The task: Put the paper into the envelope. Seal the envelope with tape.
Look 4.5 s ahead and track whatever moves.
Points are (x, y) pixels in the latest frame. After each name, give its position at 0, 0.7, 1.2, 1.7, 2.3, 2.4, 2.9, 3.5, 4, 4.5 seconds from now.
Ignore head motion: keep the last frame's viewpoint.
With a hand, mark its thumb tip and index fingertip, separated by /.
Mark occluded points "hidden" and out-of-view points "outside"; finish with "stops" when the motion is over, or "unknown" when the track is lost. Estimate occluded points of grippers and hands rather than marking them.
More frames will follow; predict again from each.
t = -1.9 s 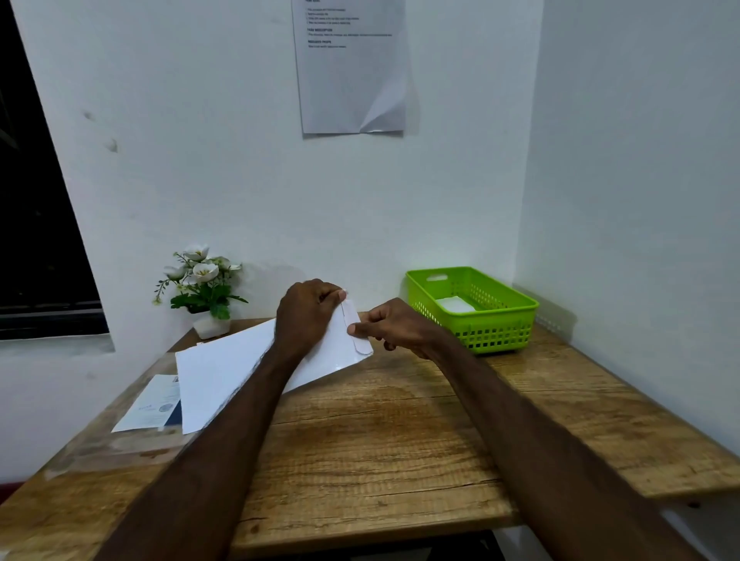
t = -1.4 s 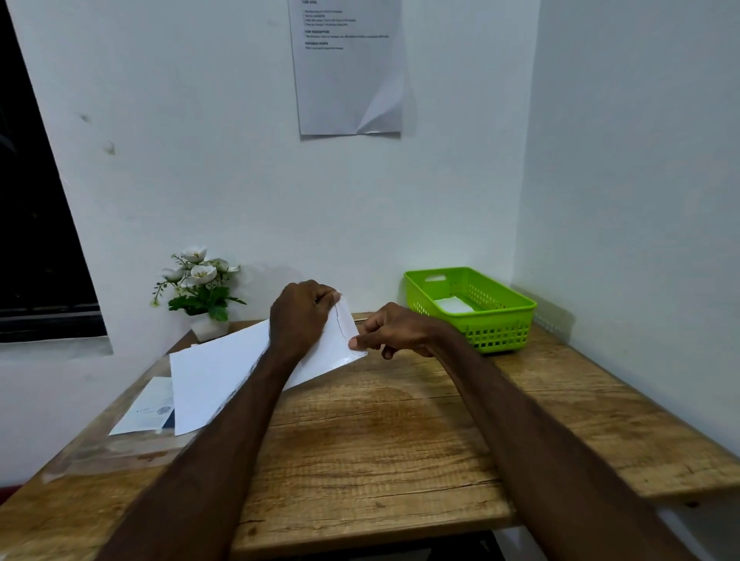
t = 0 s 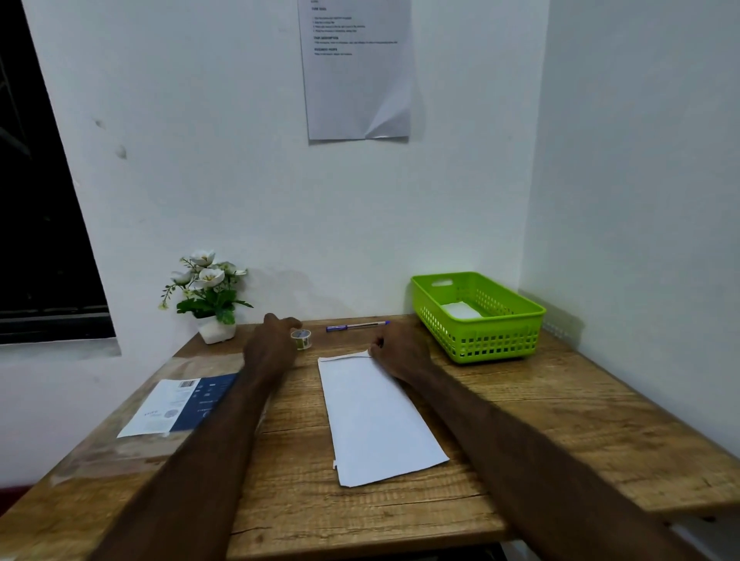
small roll of clear tape: (302, 339) (332, 322) (349, 317) (351, 321) (336, 326) (323, 329) hidden hidden hidden hidden
tape strip with green end: hidden (336, 315) (350, 307) (356, 312) (358, 306) (363, 307) (360, 304) (354, 303) (355, 325) (371, 340)
left hand: (292, 345)/(301, 325) (336, 314)/(333, 325) (348, 308)/(349, 314) (352, 324)/(351, 320) (339, 324)/(331, 334) (327, 328)/(319, 333) (330, 305)/(324, 317) (343, 307)/(349, 313) (350, 322)/(348, 329) (338, 348)/(333, 346)
right hand: (377, 344)/(381, 350) (363, 319)/(363, 322) (354, 306)/(353, 309) (361, 308)/(363, 312) (366, 305)/(363, 308) (371, 306)/(368, 309) (370, 305)/(369, 310) (368, 305)/(360, 311) (358, 324)/(365, 327) (378, 341)/(374, 338)

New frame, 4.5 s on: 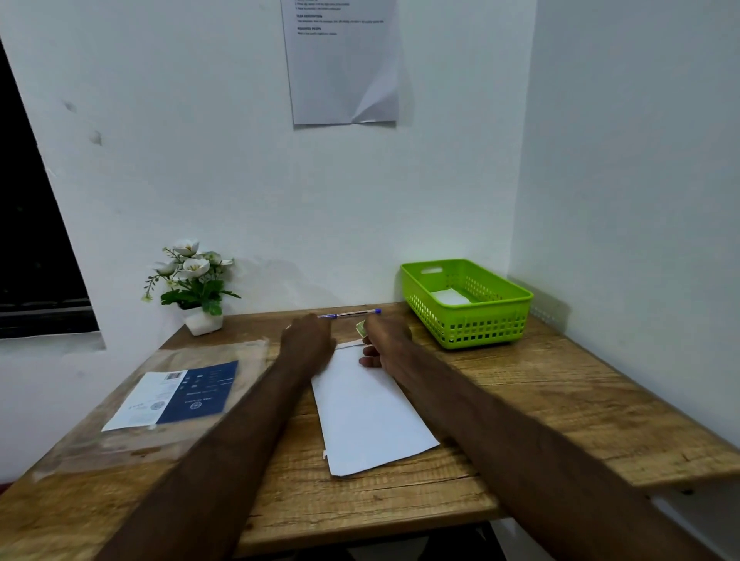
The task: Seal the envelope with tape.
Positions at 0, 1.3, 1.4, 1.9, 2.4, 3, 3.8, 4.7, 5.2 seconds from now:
white envelope: (365, 404) (383, 398) (383, 396) (381, 392) (383, 392) (382, 393) (380, 392) (379, 395) (383, 398)
tape strip with green end: (361, 329) (355, 327) (353, 328) (350, 328) (350, 332) (351, 333) (348, 327) stops
left hand: (328, 337)/(323, 335) (338, 337)/(335, 346) (339, 332)/(339, 339) (338, 328)/(341, 335) (339, 332)/(340, 341) (352, 328)/(347, 333) (342, 324)/(344, 332) (339, 309)/(339, 320) (346, 311)/(344, 322)
right hand: (368, 330)/(363, 327) (357, 328)/(357, 330) (351, 326)/(356, 330) (348, 330)/(362, 328) (344, 331)/(362, 329) (344, 332)/(363, 332) (341, 325)/(358, 333) (347, 330)/(350, 339) (353, 331)/(348, 330)

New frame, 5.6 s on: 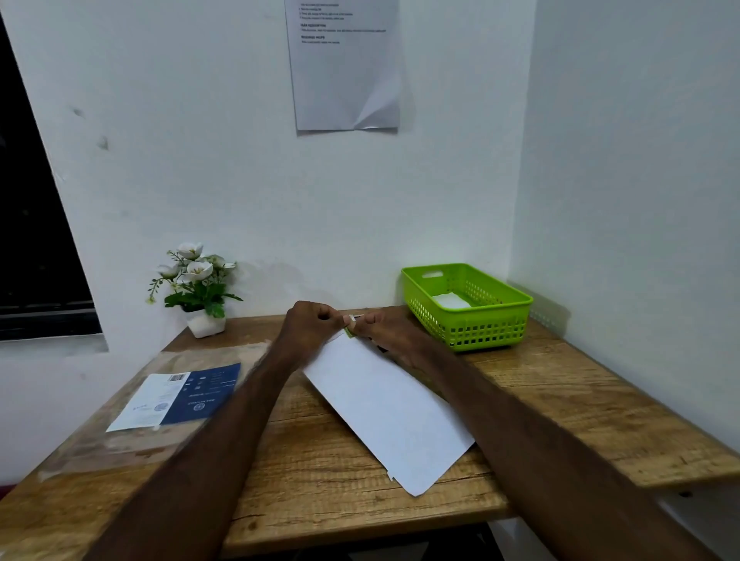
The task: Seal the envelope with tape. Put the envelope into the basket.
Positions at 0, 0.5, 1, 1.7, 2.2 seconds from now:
white envelope: (386, 403) (386, 403) (351, 363) (338, 315) (432, 226)
tape strip with green end: (349, 330) (350, 327) (305, 297) (272, 285) (387, 170)
left hand: (350, 315)/(345, 329) (349, 313)/(346, 324) (296, 287)/(302, 293) (263, 279)/(262, 287) (259, 272)/(270, 279)
right hand: (342, 318)/(357, 334) (351, 328)/(349, 329) (363, 344)/(370, 343) (381, 303)/(379, 301) (470, 225)/(471, 219)

